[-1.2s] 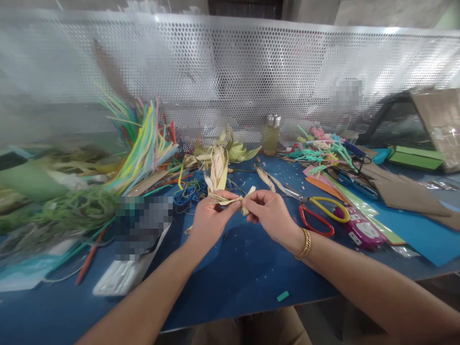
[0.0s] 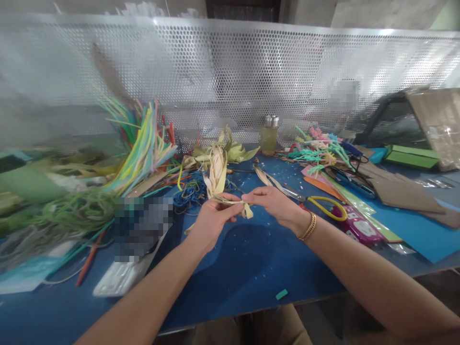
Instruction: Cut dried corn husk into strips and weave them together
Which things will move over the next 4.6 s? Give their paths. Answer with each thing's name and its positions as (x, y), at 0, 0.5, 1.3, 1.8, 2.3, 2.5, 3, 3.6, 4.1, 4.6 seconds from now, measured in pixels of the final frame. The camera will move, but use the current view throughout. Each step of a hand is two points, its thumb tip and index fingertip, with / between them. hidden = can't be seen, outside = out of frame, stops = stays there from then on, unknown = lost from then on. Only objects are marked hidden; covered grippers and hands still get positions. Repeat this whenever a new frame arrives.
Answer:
knotted corn husk strips: (244, 203) (251, 210) (236, 202) (234, 204) (241, 207) (240, 206) (238, 208) (244, 215) (245, 215) (249, 215)
left hand: (247, 205)/(241, 203) (251, 213)/(246, 211) (245, 204)/(236, 202) (242, 206)/(237, 205) (242, 201)/(237, 203) (243, 204)/(235, 205) (247, 214)/(241, 212) (250, 213)/(244, 213) (251, 211)/(247, 216) (251, 212)/(252, 214)

